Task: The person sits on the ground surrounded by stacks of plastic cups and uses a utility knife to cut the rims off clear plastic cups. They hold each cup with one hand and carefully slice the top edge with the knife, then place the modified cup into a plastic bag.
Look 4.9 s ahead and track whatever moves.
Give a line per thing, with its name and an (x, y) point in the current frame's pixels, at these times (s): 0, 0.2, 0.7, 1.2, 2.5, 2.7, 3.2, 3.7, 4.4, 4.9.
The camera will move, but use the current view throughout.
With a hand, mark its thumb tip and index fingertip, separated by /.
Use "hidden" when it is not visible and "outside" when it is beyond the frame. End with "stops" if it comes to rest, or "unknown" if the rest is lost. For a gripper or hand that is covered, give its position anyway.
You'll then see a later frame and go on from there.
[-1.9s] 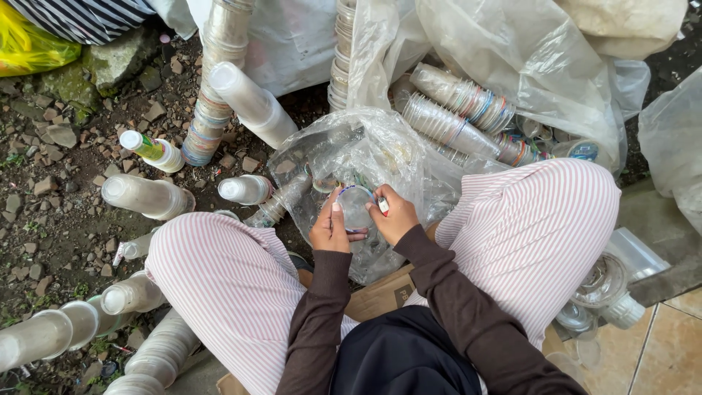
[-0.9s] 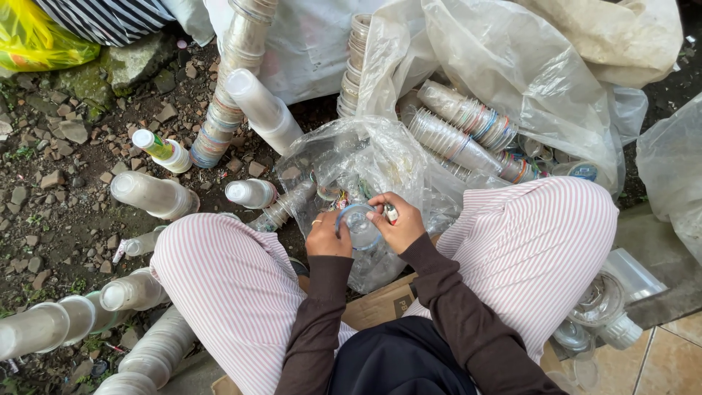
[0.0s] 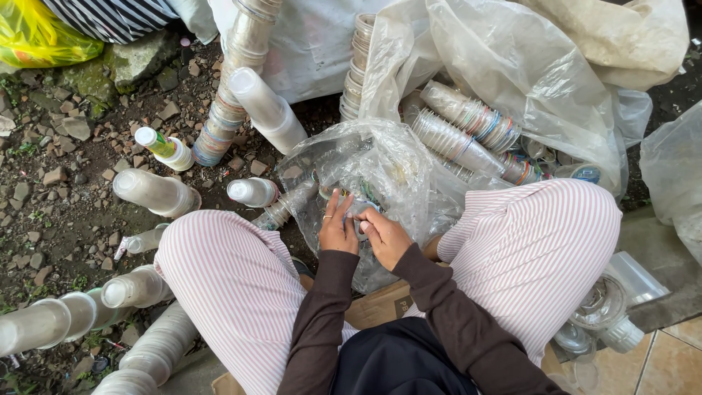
red, black and white utility knife: (363, 225) (364, 223) hidden hidden (405, 240) (404, 237) (408, 235) (391, 241) (382, 219) (382, 218)
left hand: (349, 217)/(354, 198) (351, 219)/(358, 200) (357, 215)/(361, 205) (358, 215)/(361, 204) (339, 212)/(338, 206) (339, 212)/(337, 205) (329, 197)/(330, 202) (313, 191)/(340, 202) (330, 192)/(345, 208) (333, 191)/(350, 207)
right hand: (361, 223)/(357, 224) (363, 221)/(359, 221) (370, 217)/(369, 222) (377, 206)/(374, 212) (391, 206)/(393, 207) (393, 203)/(394, 205) (389, 203)/(391, 200) (380, 215)/(379, 208) (381, 213)/(381, 221) (378, 222)/(379, 224)

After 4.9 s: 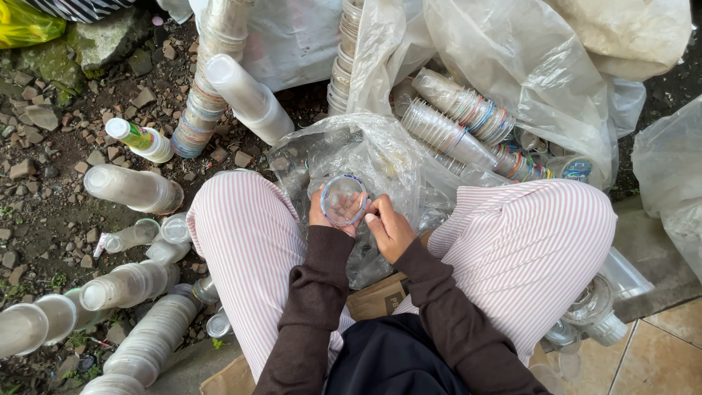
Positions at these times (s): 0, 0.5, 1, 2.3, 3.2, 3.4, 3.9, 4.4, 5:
clear plastic cup with thin blue rim: (343, 200) (337, 201) (332, 187) (339, 198) (331, 192) (334, 197) stops
red, black and white utility knife: (372, 211) (369, 208) (366, 205) (370, 206) (356, 220) (354, 225) (364, 217) (358, 217) (378, 202)
left hand: (322, 182)/(340, 197) (319, 180)/(339, 193) (328, 181)/(341, 187) (320, 185)/(342, 198) (345, 209)/(333, 202) (346, 213)/(334, 205) (344, 216)/(333, 214) (348, 211)/(345, 208) (345, 216)/(335, 214)
right hand: (368, 215)/(370, 216) (374, 207)/(371, 188) (372, 209)/(365, 196) (371, 213)/(368, 191) (357, 225)/(353, 216) (360, 223)/(353, 220) (370, 217)/(358, 214) (366, 218)/(359, 220) (380, 201)/(372, 196)

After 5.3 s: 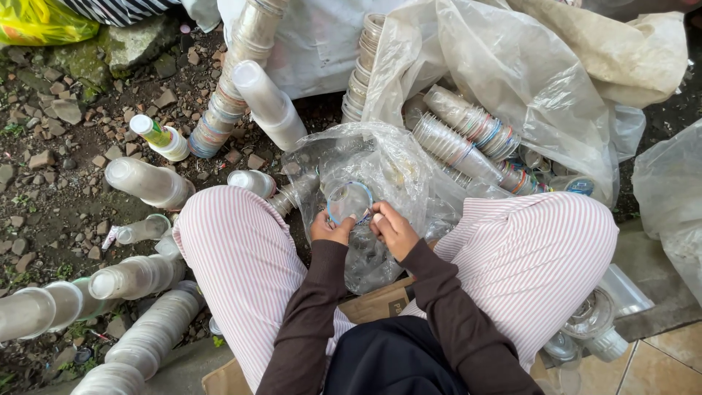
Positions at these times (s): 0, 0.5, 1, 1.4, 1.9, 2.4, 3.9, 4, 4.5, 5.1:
clear plastic cup with thin blue rim: (349, 202) (347, 204) (352, 210) (347, 193) (342, 203) (337, 204) (348, 213) stops
red, black and white utility knife: (373, 215) (386, 248) (401, 230) (378, 226) (396, 228) (396, 233) (371, 215) (373, 214) (399, 230) (401, 228)
left hand: (353, 217)/(339, 213) (354, 210)/(346, 216) (344, 225)/(348, 236) (356, 219)/(340, 216) (355, 218)/(353, 217) (352, 214)/(349, 224) (361, 230)/(355, 236) (361, 233)/(355, 238) stops
right hand: (379, 214)/(370, 216) (378, 215)/(374, 211) (394, 202)/(386, 199) (377, 216)/(371, 213) (365, 226)/(367, 212) (367, 225)/(369, 198) (369, 217)/(370, 206) stops

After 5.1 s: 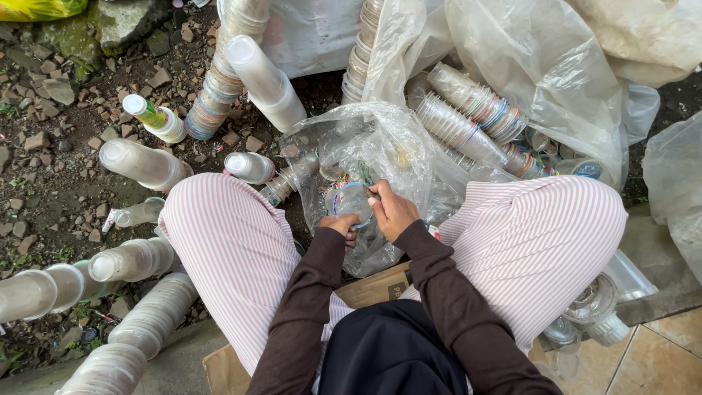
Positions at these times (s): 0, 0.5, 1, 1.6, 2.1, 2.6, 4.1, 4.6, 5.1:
clear plastic cup with thin blue rim: (352, 204) (343, 181) (335, 182) (120, 239) (215, 302) (226, 295) hidden hidden hidden
red, black and white utility knife: (401, 215) (388, 218) (400, 221) (406, 226) (397, 226) (399, 228) hidden hidden hidden
clear plastic cup with bright blue rim: (488, 148) (488, 148) (488, 148) (488, 148) (488, 148) (488, 148) (498, 129) (515, 109) (520, 89)
short stack of clear cups with red rims: hidden hidden hidden hidden hidden hidden (479, 124) (499, 111) (504, 92)
left hand: (357, 223)/(351, 228) (354, 209)/(330, 176) (357, 182)/(327, 171) (145, 225)/(49, 249) (218, 305)/(188, 300) (228, 301)/(212, 301) (265, 203)/(236, 184) (285, 189)/(265, 177) (320, 189)/(324, 183)
right hand: (372, 201)/(372, 193) (382, 181)/(374, 182) (403, 170)/(395, 164) (440, 168)/(402, 174) (433, 169)/(393, 177) (431, 168)/(395, 178) (509, 142)/(520, 125) (525, 110)/(538, 90) (543, 81)/(556, 55)

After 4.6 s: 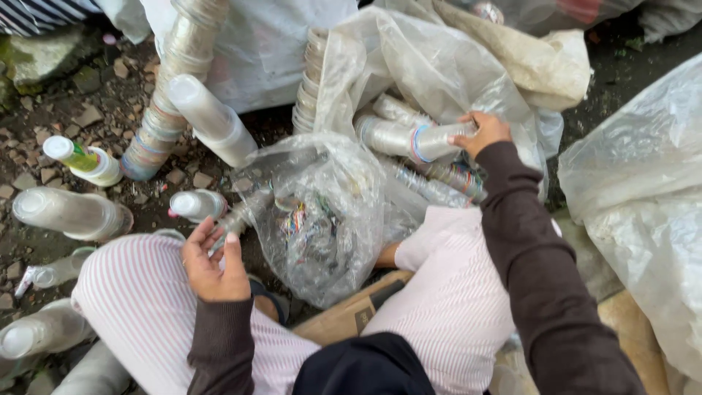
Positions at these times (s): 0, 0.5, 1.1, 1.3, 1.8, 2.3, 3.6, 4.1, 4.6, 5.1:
red, black and white utility knife: hidden hidden (454, 193) (497, 183) (536, 169) (480, 186) (354, 250) (334, 247) (328, 252) (347, 258)
clear plastic cup with bright blue rim: (445, 140) (449, 126) (403, 169) (481, 122) (557, 91) (479, 105) (298, 236) (302, 233) (297, 238) (299, 237)
short stack of clear cups with red rims: (432, 143) (435, 127) (372, 184) (380, 184) (450, 171) (446, 162) stops
left hand: (232, 233)/(209, 223) (271, 229)/(274, 223) (357, 210)/(353, 215) (362, 209)/(358, 210) (432, 181)/(426, 181) (473, 162)/(422, 114) (317, 247)/(314, 251) (315, 245)/(316, 238) stops
right hand: (454, 141)/(462, 124) (465, 118)/(473, 96) (423, 162)/(421, 132) (507, 117)/(513, 94) (598, 113)/(591, 98) (530, 114)/(507, 103) (353, 238)/(341, 229) (335, 253)/(325, 228) (326, 257)/(317, 232) (328, 256)/(318, 230)

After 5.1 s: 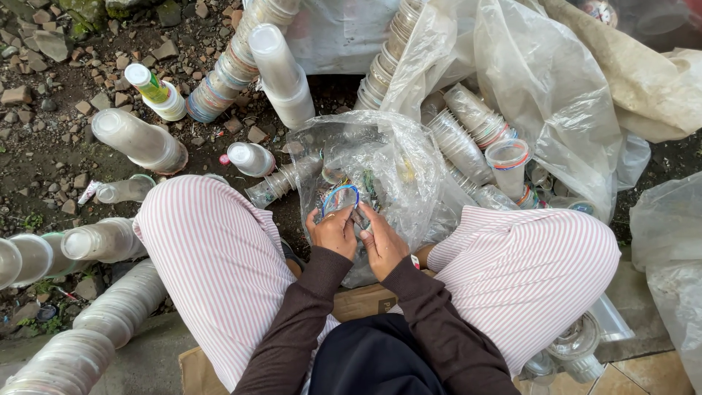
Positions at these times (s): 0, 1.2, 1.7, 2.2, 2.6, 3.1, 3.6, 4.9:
red, black and white utility knife: (382, 237) (364, 214) (361, 216) (359, 216) (363, 218) stops
left hand: (346, 218)/(352, 209) (353, 219)/(352, 212) (349, 220)/(352, 220) (352, 221)/(351, 221) (353, 226)/(352, 225) (353, 223)/(348, 225) (359, 226)/(353, 227) (354, 230)/(359, 222)
right hand: (364, 230)/(360, 203) (365, 221)/(362, 203) (363, 224)/(362, 204) (362, 224)/(358, 204) (363, 222)/(359, 200) (366, 217)/(362, 198) stops

